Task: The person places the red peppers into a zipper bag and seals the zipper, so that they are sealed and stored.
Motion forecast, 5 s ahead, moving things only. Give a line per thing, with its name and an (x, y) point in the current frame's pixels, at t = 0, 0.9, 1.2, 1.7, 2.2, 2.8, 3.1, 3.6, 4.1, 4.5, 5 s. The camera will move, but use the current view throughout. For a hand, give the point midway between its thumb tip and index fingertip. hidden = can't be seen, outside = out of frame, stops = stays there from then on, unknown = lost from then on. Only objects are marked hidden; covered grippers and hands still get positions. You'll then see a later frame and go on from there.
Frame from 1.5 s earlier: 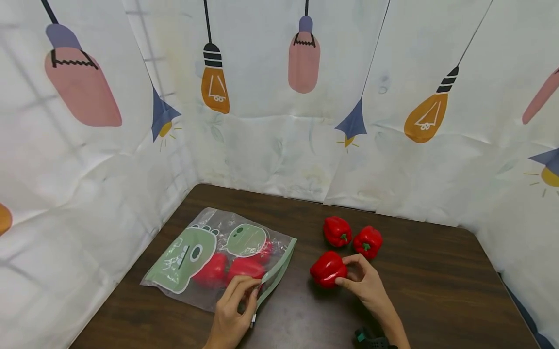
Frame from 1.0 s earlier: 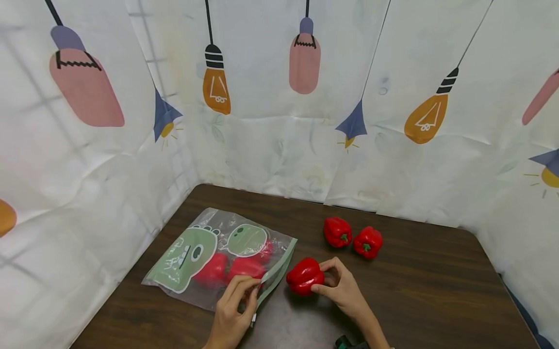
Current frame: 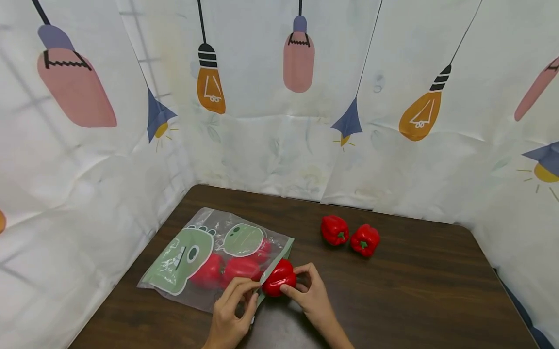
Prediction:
red bell pepper: (279, 278) (280, 269) (275, 270) (262, 271) (253, 276) (244, 281) (237, 282) (229, 284) stops
red bell pepper: (242, 269) (242, 275) (240, 276) (225, 277) (214, 282) (207, 281) (202, 282) (197, 282) stops
red bell pepper: (206, 269) (207, 274) (204, 276) (193, 277) hidden hidden hidden hidden hidden hidden hidden
left hand: (249, 294) (257, 301) (258, 302) (256, 300) stops
right hand: (278, 282) (278, 277) (274, 278) (265, 281) (262, 289) (254, 294) (247, 295) (244, 304) (250, 298) (271, 287) (313, 261)

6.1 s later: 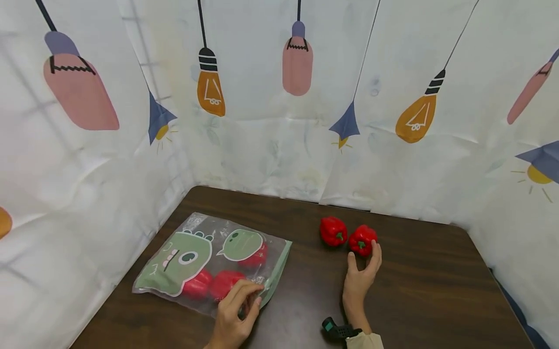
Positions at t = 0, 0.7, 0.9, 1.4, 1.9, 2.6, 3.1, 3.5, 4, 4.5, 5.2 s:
red bell pepper: (227, 286) (227, 286) (227, 286) (227, 284) (235, 279) (235, 278) (235, 278) (235, 278) (235, 278) (239, 280) (242, 280)
red bell pepper: (362, 240) (363, 240) (363, 239) (356, 240) (354, 240) (350, 243) (333, 246) (324, 248) (303, 256) (285, 256) (284, 255)
red bell pepper: (197, 283) (197, 283) (197, 283) (196, 282) (203, 282) (204, 281) (203, 281) (203, 281) (203, 281) (208, 283) (211, 286)
left hand: (254, 299) (253, 297) (254, 297) (256, 292) (267, 279) (266, 286) (267, 287) (268, 286) (267, 285) (271, 287) (276, 294)
right hand: (357, 250) (362, 243) (364, 244) (366, 245) (365, 248) (360, 247) (344, 248) (333, 250) (310, 256) (294, 261) (290, 255)

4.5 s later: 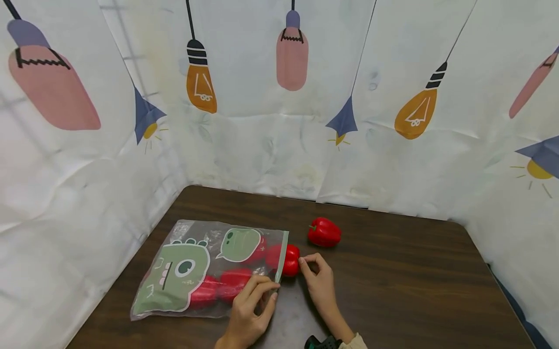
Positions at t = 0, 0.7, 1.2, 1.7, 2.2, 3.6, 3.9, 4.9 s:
red bell pepper: (283, 260) (282, 258) (272, 265) (265, 264) (264, 262) (255, 256) (248, 255) (245, 255)
red bell pepper: (251, 248) (251, 251) hidden hidden hidden (229, 243) stops
right hand: (292, 263) (288, 257) (279, 265) (271, 272) (269, 268) (262, 262) (257, 268) (274, 261)

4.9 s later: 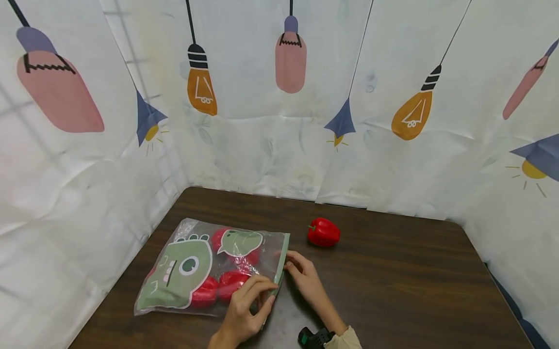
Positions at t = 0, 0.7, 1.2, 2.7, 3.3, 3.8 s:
red bell pepper: (323, 233) (323, 233) (323, 232) (315, 239) (306, 251) (302, 258)
right hand: (273, 260) (305, 238) (317, 234) (315, 242) (306, 254) (302, 259)

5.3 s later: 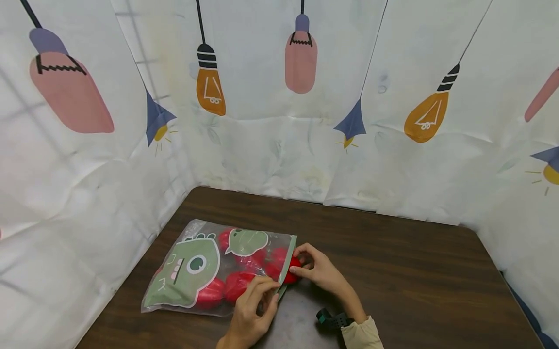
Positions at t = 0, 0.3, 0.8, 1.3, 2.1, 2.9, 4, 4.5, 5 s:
clear zipper bag with green dinosaur print: (222, 268) (222, 267) (221, 267) (218, 270) (218, 272) (221, 276) (222, 275) (224, 273) (233, 270)
red bell pepper: (241, 287) (241, 287) (238, 288) (235, 289) (236, 289) (236, 292) (237, 290) (241, 287) (253, 282)
red bell pepper: (251, 256) (251, 256) (239, 256) (232, 255) (223, 258) (222, 261) (223, 257) (222, 256) (229, 254)
red bell pepper: (285, 266) (277, 266) (267, 263) (260, 262) (253, 257) (258, 258) (258, 256) (260, 253) (263, 245)
red bell pepper: (210, 292) (210, 292) (206, 294) (204, 297) (205, 298) (204, 300) (205, 300) (208, 299) (222, 297)
red bell pepper: (232, 241) (232, 241) (221, 240) (211, 242) (203, 243) (203, 246) stops
red bell pepper: hidden hidden hidden hidden hidden (163, 277) (165, 276) (168, 278) (174, 288)
left hand: (270, 295) (271, 295) (271, 295) (271, 292) (274, 297) (267, 323) (275, 348) (282, 337) (300, 318)
right hand: (284, 266) (279, 266) (274, 268) (271, 270) (267, 270) (278, 279) (274, 341) (280, 331) (295, 310)

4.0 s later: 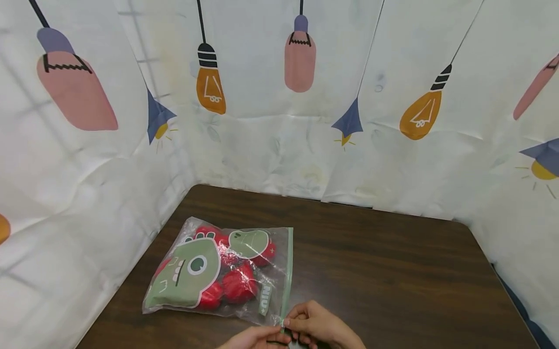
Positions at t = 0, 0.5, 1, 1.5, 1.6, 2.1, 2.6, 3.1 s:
clear zipper bag with green dinosaur print: (224, 269) (227, 268) (235, 265) (241, 266) (241, 266) (245, 269) (251, 271) hidden
red bell pepper: (239, 284) (243, 282) (255, 277) (261, 274) (261, 274) (264, 277) (271, 281) hidden
red bell pepper: (226, 252) (226, 251) (232, 249) (238, 248) (238, 248) (240, 251) (250, 253) hidden
red bell pepper: (259, 251) (261, 248) (264, 241) (267, 239) (268, 240) (273, 242) (281, 246) hidden
red bell pepper: (208, 294) (212, 293) (225, 291) (234, 292) (234, 292) (237, 295) (243, 298) hidden
red bell pepper: (207, 239) (204, 240) (207, 243) (211, 245) (211, 244) (214, 247) (225, 246) hidden
red bell pepper: (169, 271) (172, 274) (178, 283) (184, 287) (184, 285) (187, 288) (195, 285) hidden
left hand: (277, 339) (284, 328) (300, 310) (308, 305) (309, 306) (314, 311) (312, 321) unknown
right hand: (276, 332) (281, 323) (296, 302) (299, 287) (299, 284) (298, 272) (303, 263) unknown

